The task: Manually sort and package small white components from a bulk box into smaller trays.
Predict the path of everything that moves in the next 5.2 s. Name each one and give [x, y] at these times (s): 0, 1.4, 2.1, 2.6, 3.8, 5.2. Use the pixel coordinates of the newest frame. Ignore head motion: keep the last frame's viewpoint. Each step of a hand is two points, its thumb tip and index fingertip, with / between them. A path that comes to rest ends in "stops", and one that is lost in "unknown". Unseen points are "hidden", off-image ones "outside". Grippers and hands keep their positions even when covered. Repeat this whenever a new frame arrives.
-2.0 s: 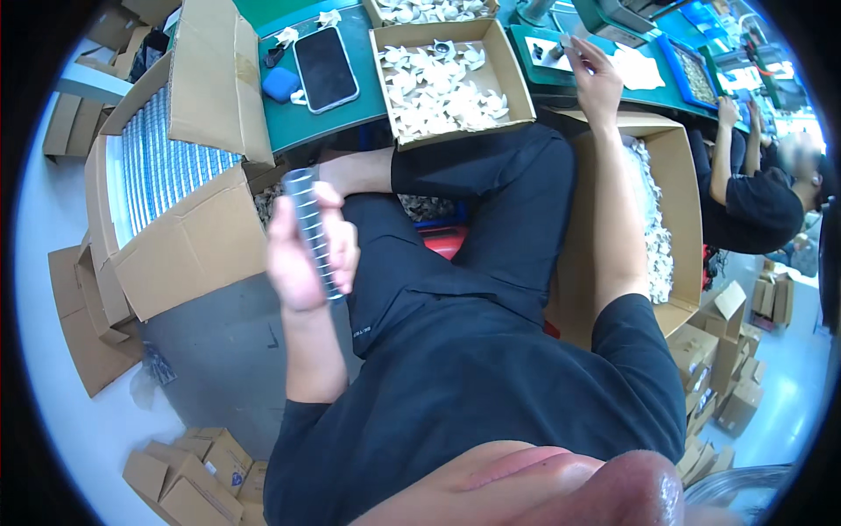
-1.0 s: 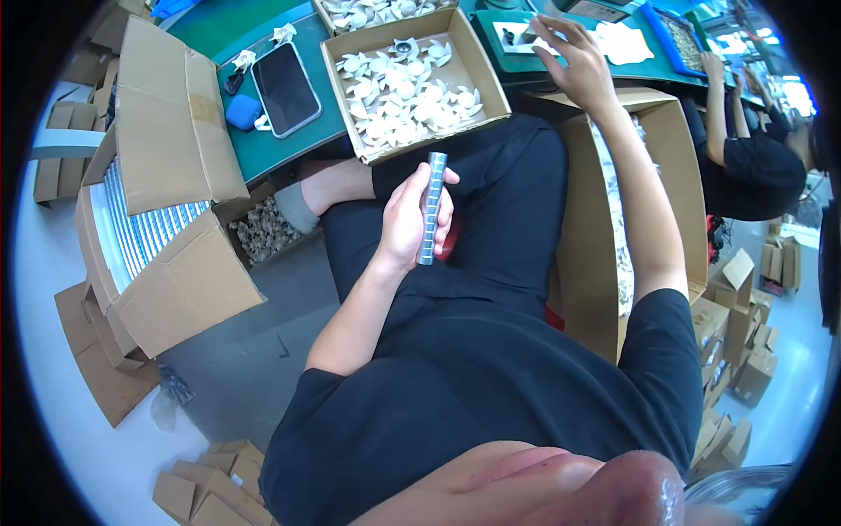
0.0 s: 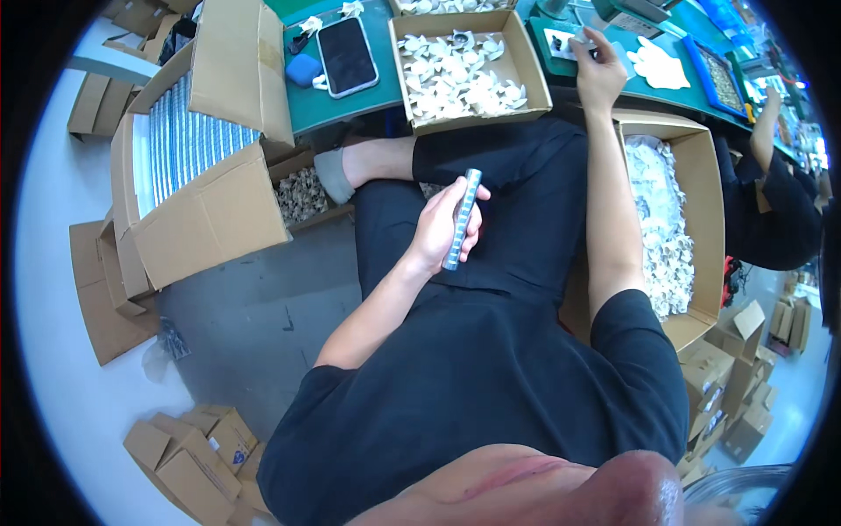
stack of dark rings with white spacers: [463, 220] [473, 205] [441, 227] [440, 219] [444, 219] [466, 201]
white plastic fan impeller: hidden hidden [650, 248] [658, 241] [597, 54] hidden
left hand: [458, 178]/[485, 198] [479, 167]/[504, 181] [452, 198]/[467, 210] [449, 190]/[465, 200] [455, 191]/[468, 203] [472, 162]/[497, 181]
right hand: [571, 42]/[584, 30] [579, 37]/[588, 35] [646, 251]/[651, 245] [656, 240]/[665, 239] [619, 37]/[620, 32] [558, 95]/[562, 79]

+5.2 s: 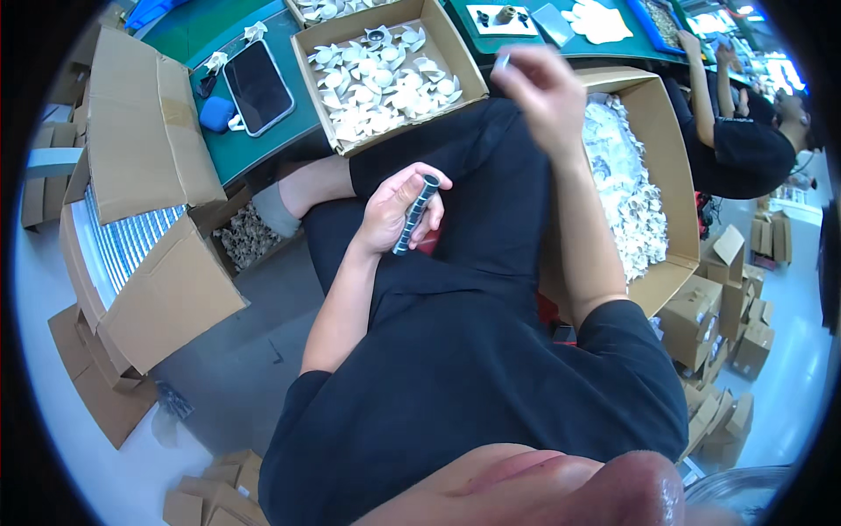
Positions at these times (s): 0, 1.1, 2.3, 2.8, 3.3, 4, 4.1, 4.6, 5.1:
stack of dark rings with white spacers: [415, 214] [414, 231] [416, 230] [412, 229] [418, 228] [415, 227] [415, 226] [412, 228] [403, 233]
white plastic fan impeller: hidden hidden [556, 17] [524, 13] [523, 15] [519, 13] [516, 13] hidden hidden
small dark ring: [502, 60] [512, 10] [512, 10] hidden hidden hidden hidden hidden hidden
left hand: [413, 172]/[445, 185] [426, 199]/[437, 211] [430, 200]/[438, 209] [424, 196]/[434, 207] [431, 197]/[439, 210] [431, 200]/[440, 212] [431, 194]/[438, 207] [427, 197]/[439, 214] [408, 202]/[428, 221]
right hand: [495, 79]/[496, 60] [585, 226]/[587, 223] [570, 30]/[579, 26] [523, 15]/[529, 5] [574, 5]/[572, 5] [508, 18]/outside [508, 18]/[518, 3] [419, 44]/[424, 12] [424, 218]/[419, 203]

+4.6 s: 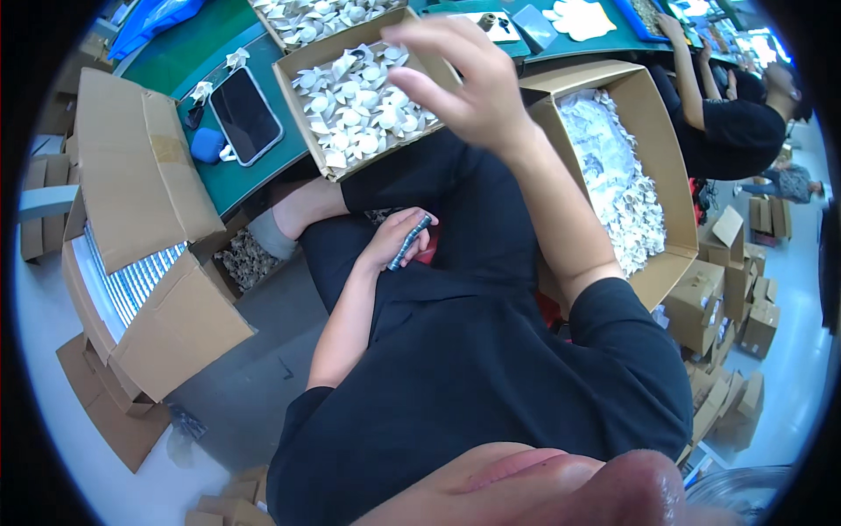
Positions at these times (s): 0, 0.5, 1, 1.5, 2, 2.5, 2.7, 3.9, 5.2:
white plastic fan impeller: hidden hidden hidden hidden [627, 178] [499, 8] [493, 17] [498, 18] hidden
small dark ring: hidden [415, 221] hidden hidden hidden [491, 20] hidden hidden hidden
left hand: [421, 210]/[434, 225] [403, 217]/[424, 234] [408, 212]/[425, 227] [407, 203]/[424, 218] [416, 206]/[429, 221] [407, 207]/[422, 220] [406, 207]/[421, 218] [411, 204]/[425, 215] [420, 205]/[438, 217]
right hand: [396, 66]/[398, 33] [420, 234]/[413, 219] [486, 18]/[500, 18] [614, 182]/[612, 171] [620, 180]/[625, 172] [499, 11]/[504, 5] [492, 21]/[495, 5] [519, 7]/outside [495, 68]/[484, 71]

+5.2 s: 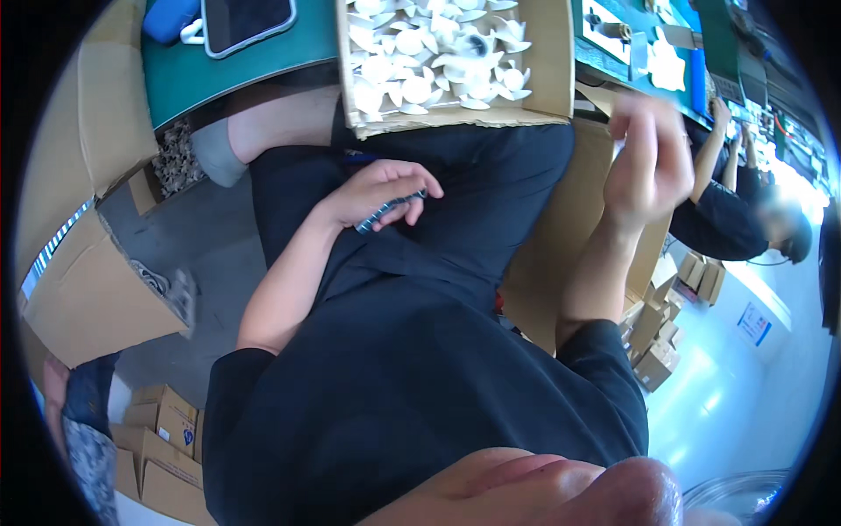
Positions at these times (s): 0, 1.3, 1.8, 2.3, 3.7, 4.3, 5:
stack of dark rings with white spacers: [389, 210] [396, 205] [391, 205] [391, 199] [384, 204] [385, 194] [376, 199]
white plastic fan impeller: hidden hidden [588, 250] [630, 16] [599, 16] [608, 14] hidden
small dark ring: [618, 146] hidden hidden [604, 13] hidden hidden hidden
left hand: [426, 179]/[434, 194] [430, 177]/[434, 194] [433, 181]/[429, 194] [429, 175]/[425, 189] [425, 174]/[420, 189] [409, 164]/[421, 185] [396, 172]/[432, 156]
right hand: [640, 113]/[617, 97] [611, 209]/[614, 196] [585, 258]/[590, 246] [632, 19]/[629, 14] [636, 31]/[641, 19] [615, 17]/[613, 2] [467, 185]/[469, 194]

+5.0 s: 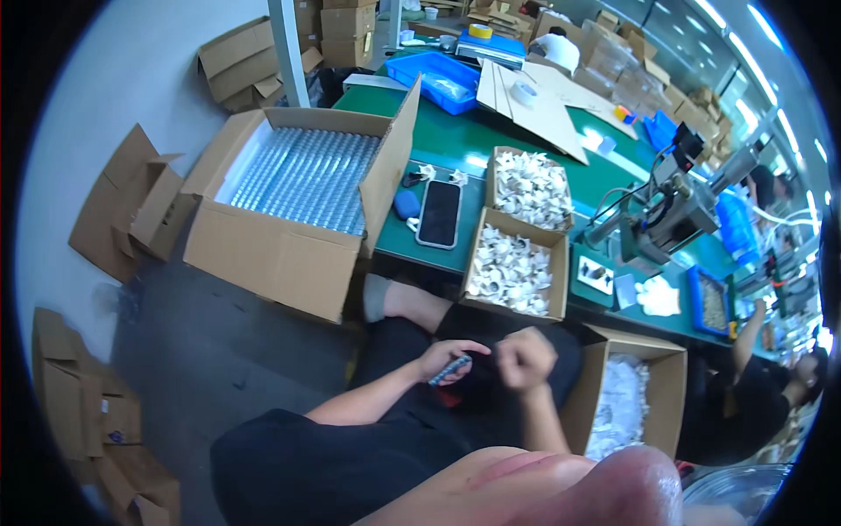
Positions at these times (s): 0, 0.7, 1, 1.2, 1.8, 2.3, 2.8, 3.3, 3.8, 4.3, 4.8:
stack of dark rings with white spacers: [449, 370] [444, 392] [439, 425] [434, 432] [431, 416] [440, 401] [445, 399] stops
white plastic fan impeller: hidden hidden hidden hidden hidden hidden [612, 456] [638, 425] [617, 271] [609, 271] [604, 272]
small dark ring: hidden [548, 335] [614, 278] [601, 273] [597, 271] hidden hidden hidden [608, 271] hidden hidden
left hand: [468, 356]/[491, 356] [456, 371]/[475, 372] [454, 407]/[461, 419] [450, 413]/[451, 428] [454, 398]/[451, 417] [459, 381]/[458, 399] [462, 379]/[462, 397] [466, 381]/[466, 398] [459, 376]/[462, 392] [465, 380]/[466, 395] [466, 379]/[466, 394]
right hand: [505, 344]/[505, 347] [545, 340]/[560, 325] [613, 283]/[622, 275] [602, 270]/[611, 265] [601, 268]/[602, 269] [616, 458]/[614, 446] [611, 462]/[612, 463] [634, 425]/[639, 421] [616, 269]/[619, 268] [607, 272]/[613, 268] [608, 276]/[612, 265]

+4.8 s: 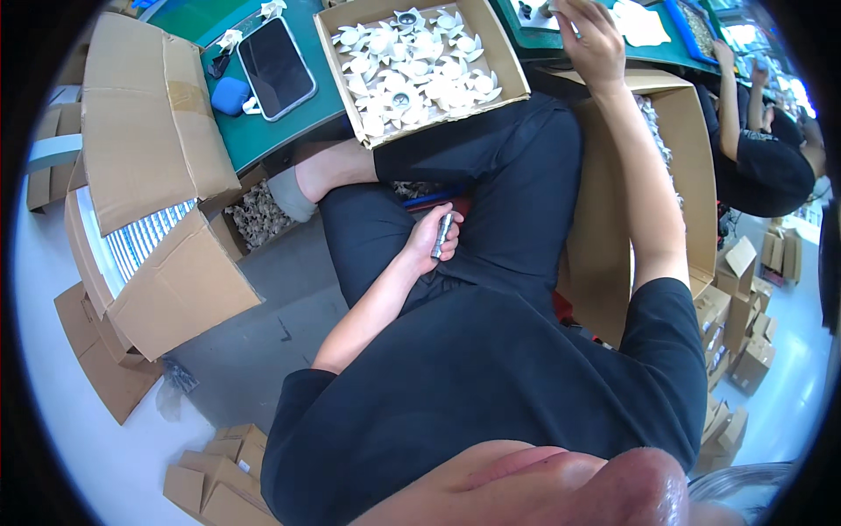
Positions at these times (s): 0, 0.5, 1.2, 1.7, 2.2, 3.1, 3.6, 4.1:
stack of dark rings with white spacers: [442, 235] [444, 234] [447, 239] [426, 216] [421, 215] [409, 211] stops
white plastic fan impeller: hidden hidden hidden hidden hidden hidden [621, 228] [666, 132]
small dark ring: hidden hidden hidden [431, 188] [551, 51] hidden hidden hidden
left hand: [448, 204]/[459, 220] [449, 202]/[462, 216] [446, 211]/[459, 218] [417, 186]/[445, 170] [416, 191]/[444, 174] [410, 185]/[430, 188] stops
right hand: [562, 11]/outside outside [533, 26]/[558, 3] [446, 197]/[441, 180] [557, 65]/[558, 55] [645, 188]/[644, 184] [619, 234]/[621, 227] [668, 133]/[665, 133]

